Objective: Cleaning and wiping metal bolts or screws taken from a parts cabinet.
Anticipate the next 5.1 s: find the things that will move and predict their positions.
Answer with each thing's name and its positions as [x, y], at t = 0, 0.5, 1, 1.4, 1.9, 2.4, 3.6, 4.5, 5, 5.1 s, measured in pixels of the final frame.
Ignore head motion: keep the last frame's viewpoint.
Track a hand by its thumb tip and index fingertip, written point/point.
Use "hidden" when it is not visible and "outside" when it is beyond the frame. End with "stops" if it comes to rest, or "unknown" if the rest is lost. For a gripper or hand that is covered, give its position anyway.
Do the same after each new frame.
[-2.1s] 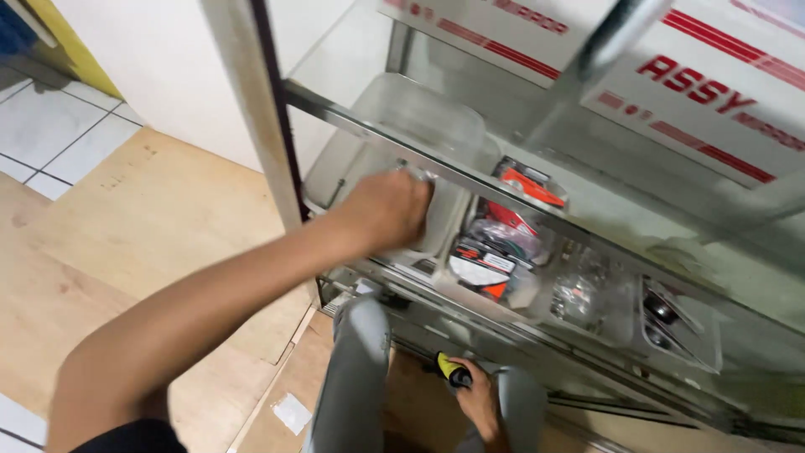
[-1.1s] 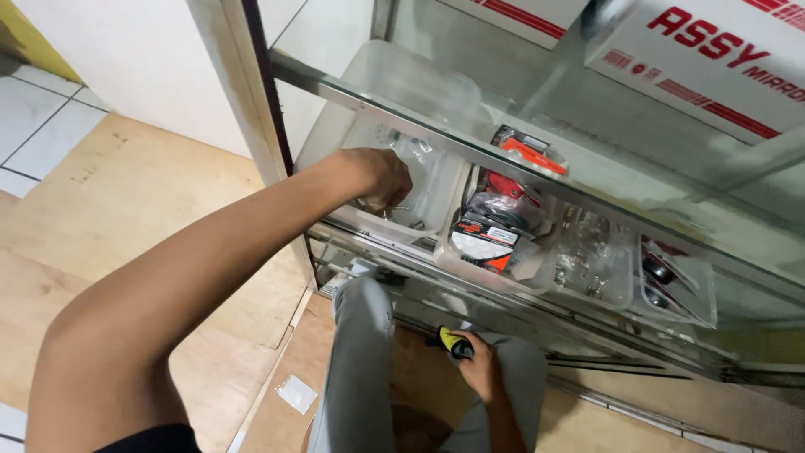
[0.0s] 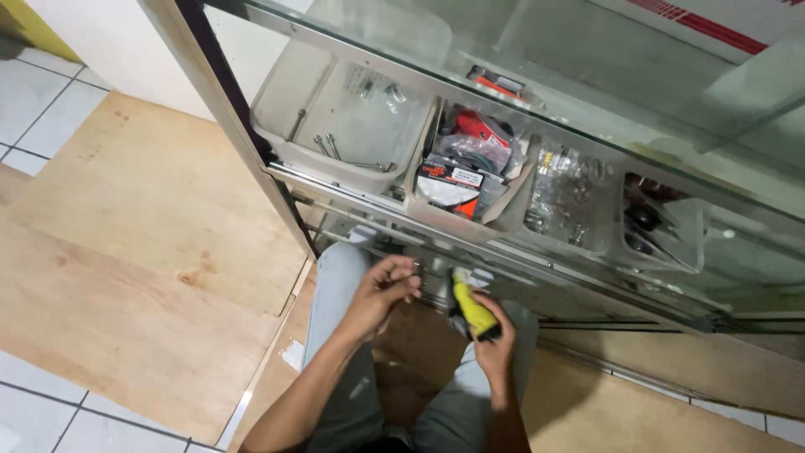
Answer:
yellow cloth with black trim: [473, 310] [444, 373] [480, 344] [519, 331] [547, 341] [522, 343] [474, 382] [522, 336] [500, 350] [524, 345]
short thick metal bolt: [415, 269] [449, 283] [463, 286] [471, 306] [474, 297] [467, 282] [448, 282] [468, 303] [440, 268] [451, 282]
left hand: [414, 284]/[413, 267] [441, 291]/[450, 275] [458, 297]/[464, 279] [473, 318]/[475, 305] [469, 298]/[479, 282] [469, 298]/[469, 275] [437, 280]/[452, 271] [461, 304]/[469, 292] [442, 282]/[446, 265] [453, 293]/[458, 273]
right hand: [472, 321]/[474, 297] [444, 384]/[437, 356] [475, 349]/[487, 331] [528, 346]/[540, 320] [526, 342]/[538, 320] [516, 348]/[523, 329] [491, 406]/[477, 358] [534, 335]/[548, 327] [512, 363]/[504, 345] [522, 341]/[532, 328]

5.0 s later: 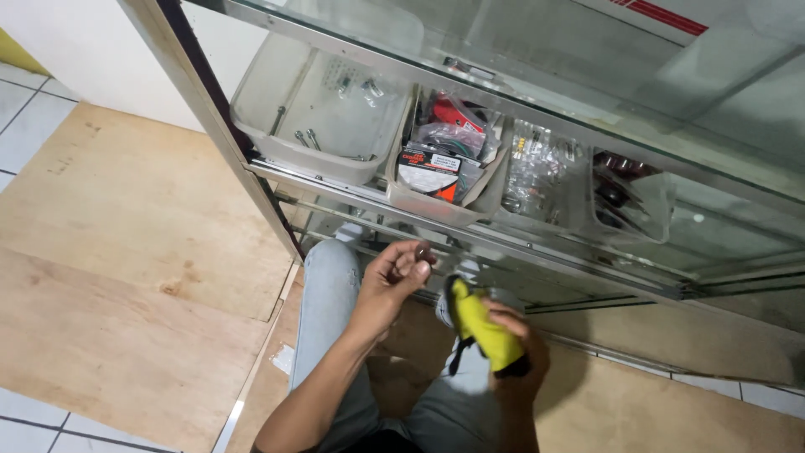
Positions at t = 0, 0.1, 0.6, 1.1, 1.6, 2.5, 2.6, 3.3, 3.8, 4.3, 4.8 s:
yellow cloth with black trim: [483, 327] [504, 318] [453, 343] [451, 322] [518, 320] [469, 304] [453, 313] [455, 317] [489, 304] [488, 336] [476, 306]
short thick metal bolt: [421, 253] [433, 265] [438, 271] [439, 272] [440, 273] hidden hidden hidden hidden [439, 273] [439, 273]
left hand: [424, 265]/[427, 249] [435, 276]/[440, 257] [432, 273]/[441, 261] [437, 279]/[447, 266] [443, 285]/[449, 261] [443, 299]/[454, 289] [439, 290]/[449, 272] [444, 287]/[451, 273] [457, 305]/[453, 307] [431, 270]/[445, 264] [454, 295]/[462, 276]
right hand: [495, 338]/[486, 322] [502, 314]/[511, 302] [457, 339]/[464, 320] [441, 332]/[456, 318] [516, 322]/[527, 305] [477, 310]/[494, 303] [448, 322]/[460, 309] [450, 326]/[464, 313] [496, 312]/[510, 300] [487, 340]/[485, 326] [483, 318]/[497, 303]

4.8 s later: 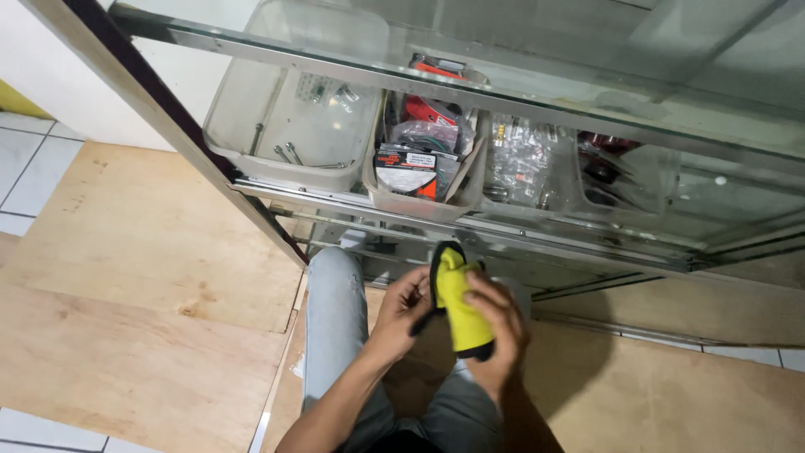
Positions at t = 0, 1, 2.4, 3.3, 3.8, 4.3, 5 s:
yellow cloth with black trim: [460, 302] [456, 337] [452, 324] [525, 312] [450, 327] [445, 329] [420, 305]
left hand: [441, 293]/[448, 273] [423, 281]/[431, 268] [424, 277]/[425, 251] [435, 280]/[434, 250] [425, 279]/[431, 261] [425, 274]/[432, 256] [550, 195]/[558, 177]
right hand: [469, 313]/[480, 297] [455, 349]/[460, 324] [445, 326]/[454, 305] [515, 324]/[528, 307] [446, 332]/[456, 320] [442, 329]/[455, 320] [433, 308]/[429, 294]

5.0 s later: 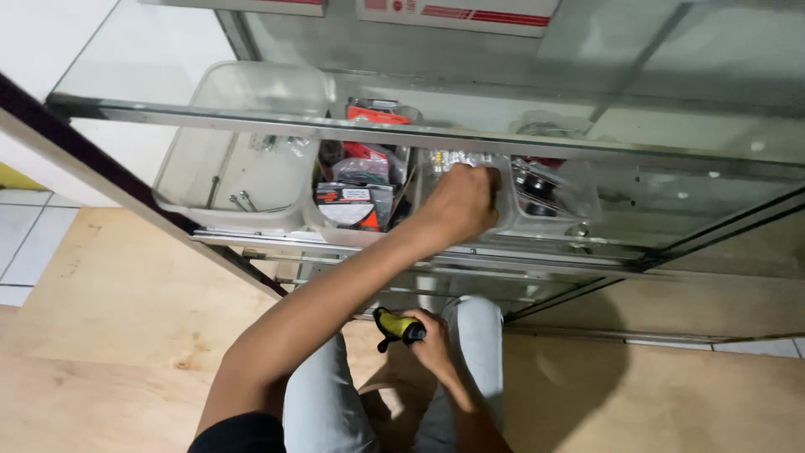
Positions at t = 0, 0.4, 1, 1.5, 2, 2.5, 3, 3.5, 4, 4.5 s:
yellow cloth with black trim: [398, 327] [400, 330] [396, 329] [393, 325] [391, 321] [390, 319] [392, 320] [392, 319] [394, 320] [424, 324]
long thin metal bolt: [213, 193] [213, 193] [213, 193] [213, 193] [213, 193] hidden hidden hidden hidden [336, 330]
left hand: [490, 205]/[497, 187] [488, 215]/[479, 194] [475, 209]/[477, 200] [236, 177]/[242, 168] [311, 204]/[302, 196] [251, 194]/[255, 180] [252, 189]/[249, 176] [243, 172]/[247, 169] [171, 191]/[186, 164] [345, 330]/[358, 328]
right hand: [411, 329]/[405, 315] [408, 333]/[403, 316] [406, 333]/[396, 317] [403, 330]/[394, 316] [398, 328]/[390, 312] [397, 328]/[388, 311] [400, 329]/[392, 311] [400, 330]/[390, 312] [401, 331]/[393, 312] [426, 327]/[427, 306]

